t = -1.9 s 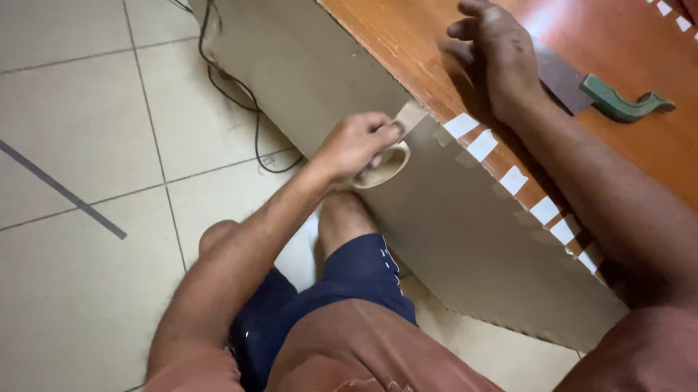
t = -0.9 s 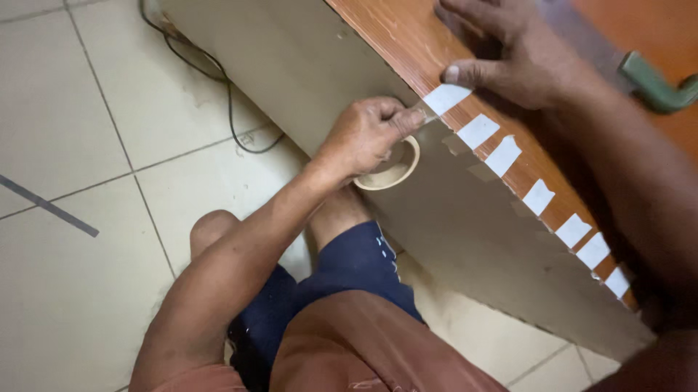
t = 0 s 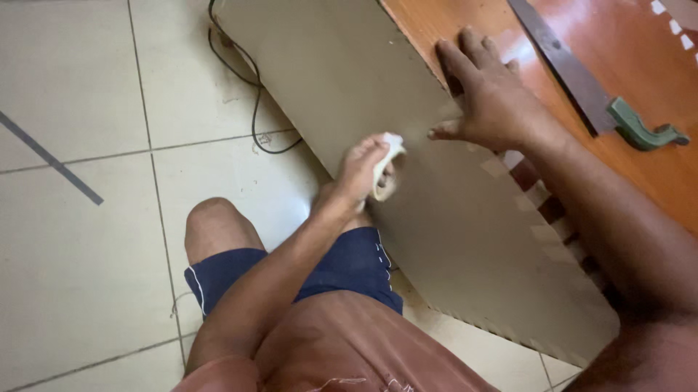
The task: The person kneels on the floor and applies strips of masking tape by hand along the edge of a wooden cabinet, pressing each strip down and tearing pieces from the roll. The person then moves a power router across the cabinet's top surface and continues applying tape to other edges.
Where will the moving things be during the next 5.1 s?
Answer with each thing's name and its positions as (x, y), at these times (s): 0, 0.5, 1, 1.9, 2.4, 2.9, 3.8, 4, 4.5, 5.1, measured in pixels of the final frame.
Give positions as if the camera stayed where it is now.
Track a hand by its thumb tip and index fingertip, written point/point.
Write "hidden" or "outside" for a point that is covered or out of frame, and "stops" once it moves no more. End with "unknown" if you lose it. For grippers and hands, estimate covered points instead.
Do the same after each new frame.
roll of masking tape: (385, 169) (322, 168) (290, 196) (277, 172) (340, 150) (364, 152) (390, 118) (390, 124) (391, 127) (381, 110)
left hand: (385, 148)/(393, 139) (331, 171)/(326, 141) (296, 195)/(296, 184) (291, 179)/(269, 142) (364, 175)/(363, 127) (371, 168)/(358, 123) (419, 81)/(413, 92) (422, 88)/(413, 97) (422, 84)/(418, 99) (383, 115)/(385, 100)
right hand: (435, 135)/(445, 41) (415, 48)/outside (192, 218)/(107, 151) (295, 154)/(271, 90) (368, 147)/(361, 105) (379, 154)/(367, 122) (443, 55)/(450, 21) (456, 71)/(478, 52) (428, 79)/(446, 15) (419, 96)/(431, 30)

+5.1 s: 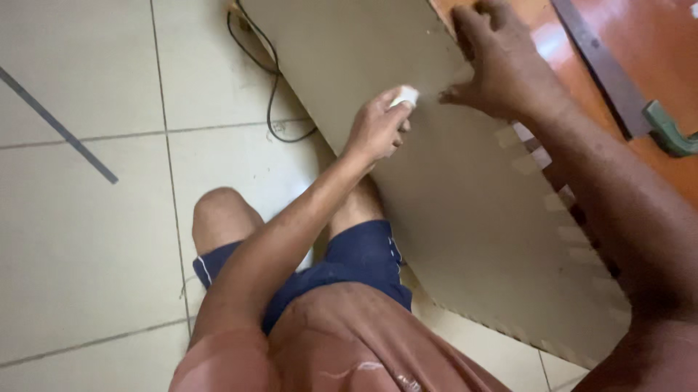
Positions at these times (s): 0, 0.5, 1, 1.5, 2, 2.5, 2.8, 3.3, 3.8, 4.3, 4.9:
roll of masking tape: (402, 105) (417, 64) (401, 81) (397, 97) (402, 101) (403, 140) (410, 46) (403, 28) (386, 66) (388, 67) (389, 73)
left hand: (405, 109)/(407, 94) (422, 96)/(428, 38) (428, 45)/(418, 58) (431, 57)/(421, 75) (419, 59)/(423, 73) (404, 99)/(412, 103) (424, 62)/(424, 7) (423, 16)/(408, 5) (425, 20)/(413, 40) (424, 19)/(415, 34) (411, 26)/(412, 41)
right hand: (445, 92)/(464, 24) (452, 47)/(462, 2) (464, 26)/(489, 3) (465, 29)/(484, 19) (439, 49)/outside (435, 56)/outside (435, 39)/outside outside outside outside (424, 22)/outside

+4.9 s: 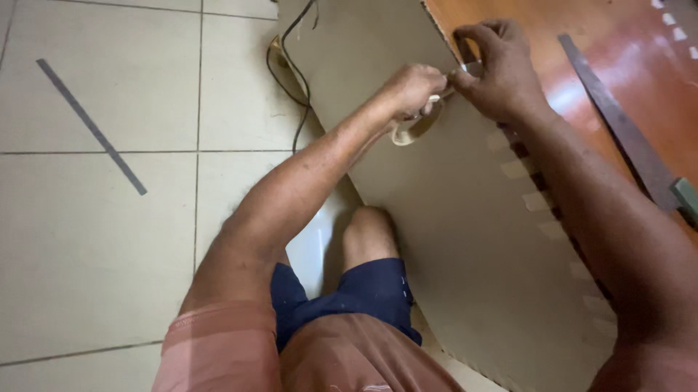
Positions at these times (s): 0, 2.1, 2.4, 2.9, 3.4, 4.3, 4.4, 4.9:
roll of masking tape: (417, 120) (400, 99) (406, 90) (400, 138) (216, 173) (252, 88) (237, 131) (267, 167)
left hand: (441, 80)/(442, 93) (433, 54)/(426, 68) (431, 48)/(431, 59) (406, 107)/(411, 117) (232, 168)/(219, 157) (273, 96)/(253, 67) (258, 134)/(242, 116) (276, 167)/(274, 157)

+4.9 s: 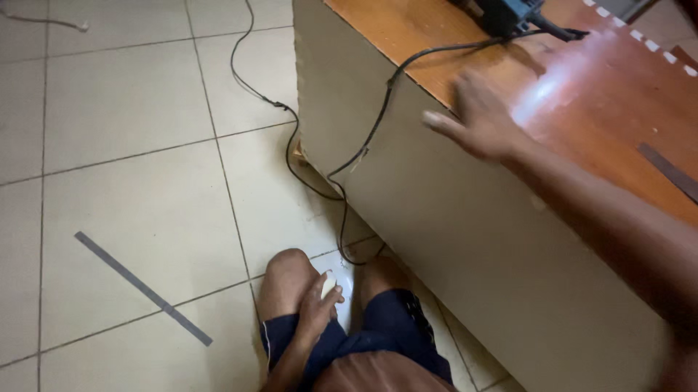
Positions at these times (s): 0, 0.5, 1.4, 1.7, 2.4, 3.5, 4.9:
roll of masking tape: (327, 287) (349, 263) (449, 222) (467, 221) (467, 230) (459, 190) (454, 212)
left hand: (339, 288)/(329, 273) (359, 275)/(349, 246) (459, 223)/(459, 200) (502, 188)/(496, 197) (495, 197)/(489, 211) (479, 205)/(487, 167) (476, 176)/(474, 191)
right hand: (424, 124)/(457, 101) (400, 257)/(393, 211) (485, 213)/(489, 191) (523, 163)/(534, 149) (514, 175)/(529, 143) (490, 196)/(509, 136) (479, 160)/(497, 111)

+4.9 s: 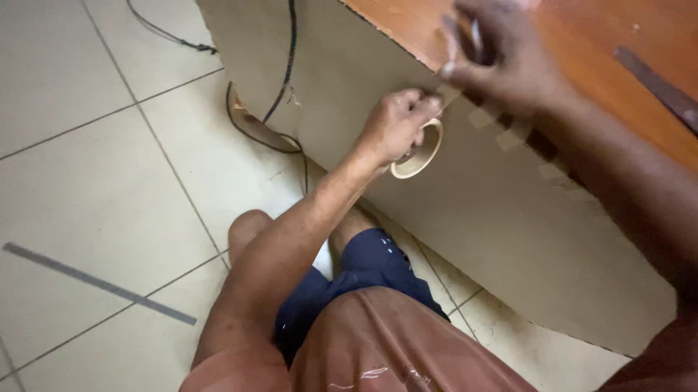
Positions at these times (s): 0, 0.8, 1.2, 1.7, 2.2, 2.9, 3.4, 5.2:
roll of masking tape: (417, 148) (377, 108) (390, 83) (387, 120) (389, 136) (418, 172) (368, 89) (393, 113)
left hand: (438, 101)/(437, 118) (387, 119)/(385, 88) (422, 96)/(418, 24) (413, 75)/(401, 78) (407, 88)/(406, 106) (400, 133)/(412, 136) (390, 108)/(387, 47) (386, 61)/(393, 71)

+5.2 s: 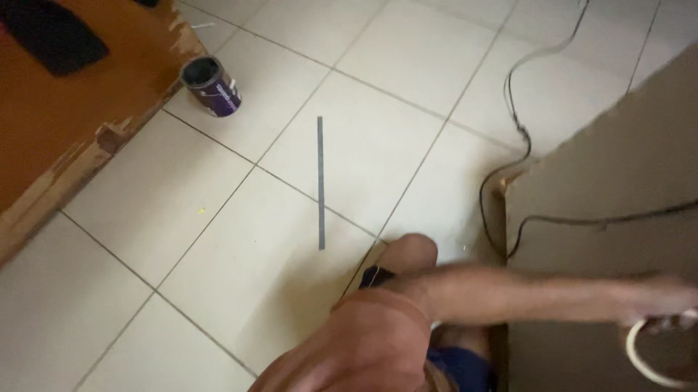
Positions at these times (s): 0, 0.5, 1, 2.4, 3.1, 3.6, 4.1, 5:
roll of masking tape: (665, 348) (480, 282) (493, 276) (662, 259) (667, 270) (685, 303) (484, 288) (593, 277)
left hand: outside (505, 263)/(505, 266) (499, 272)/(503, 264) outside outside outside (509, 272)/(507, 277) (603, 291)/(596, 270)

